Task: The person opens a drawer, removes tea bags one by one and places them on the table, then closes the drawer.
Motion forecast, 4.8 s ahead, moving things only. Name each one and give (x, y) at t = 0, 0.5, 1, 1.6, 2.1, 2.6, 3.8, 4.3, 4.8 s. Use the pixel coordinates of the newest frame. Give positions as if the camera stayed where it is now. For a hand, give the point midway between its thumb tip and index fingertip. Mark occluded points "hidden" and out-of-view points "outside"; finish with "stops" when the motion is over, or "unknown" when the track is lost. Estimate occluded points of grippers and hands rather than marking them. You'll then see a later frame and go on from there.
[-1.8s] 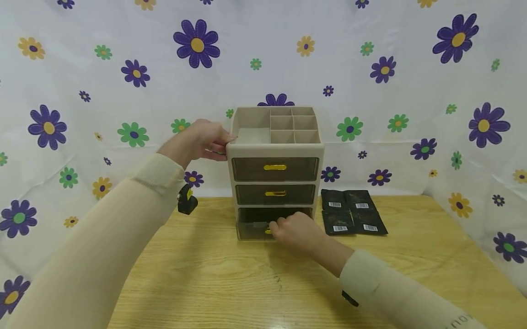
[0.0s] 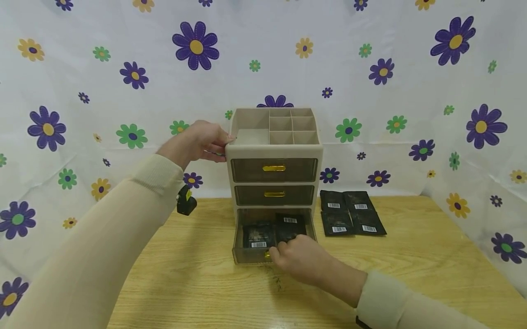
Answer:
black tea bag packet: (291, 227) (291, 227) (291, 227) (286, 232) (282, 232) (286, 223) (328, 222) (342, 232) (349, 266)
right hand: (272, 247) (271, 251) (278, 218) (275, 229) (277, 228) (273, 218) (322, 209) (347, 225) (354, 258)

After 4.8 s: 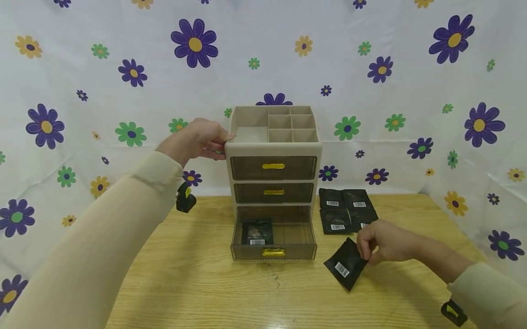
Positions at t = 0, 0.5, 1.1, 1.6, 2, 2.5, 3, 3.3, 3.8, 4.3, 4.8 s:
black tea bag packet: (347, 263) (352, 272) (347, 274) (345, 260) (341, 251) stops
right hand: (352, 256) (350, 248) (330, 271) (325, 256) (323, 248) (316, 224) (283, 212) (261, 226) (245, 233) (244, 229) (253, 230)

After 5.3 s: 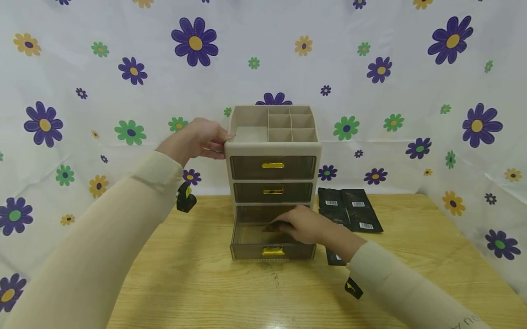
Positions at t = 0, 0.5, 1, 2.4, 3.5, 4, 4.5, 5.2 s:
black tea bag packet: (278, 226) (306, 205) (349, 199) (378, 250) (374, 247) stops
right hand: (267, 223) (293, 205) (338, 198) (363, 259) (337, 234) (300, 239) unknown

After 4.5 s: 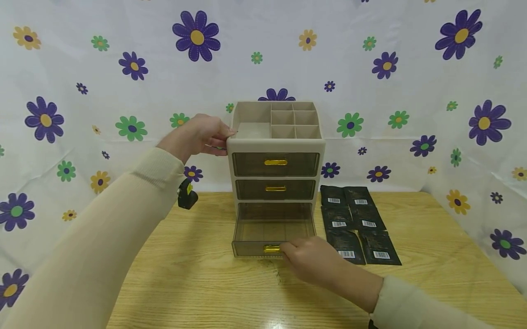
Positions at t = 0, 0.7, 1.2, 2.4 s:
translucent brown drawer with gold handle: (274, 232) (274, 230) (275, 225) (275, 211)

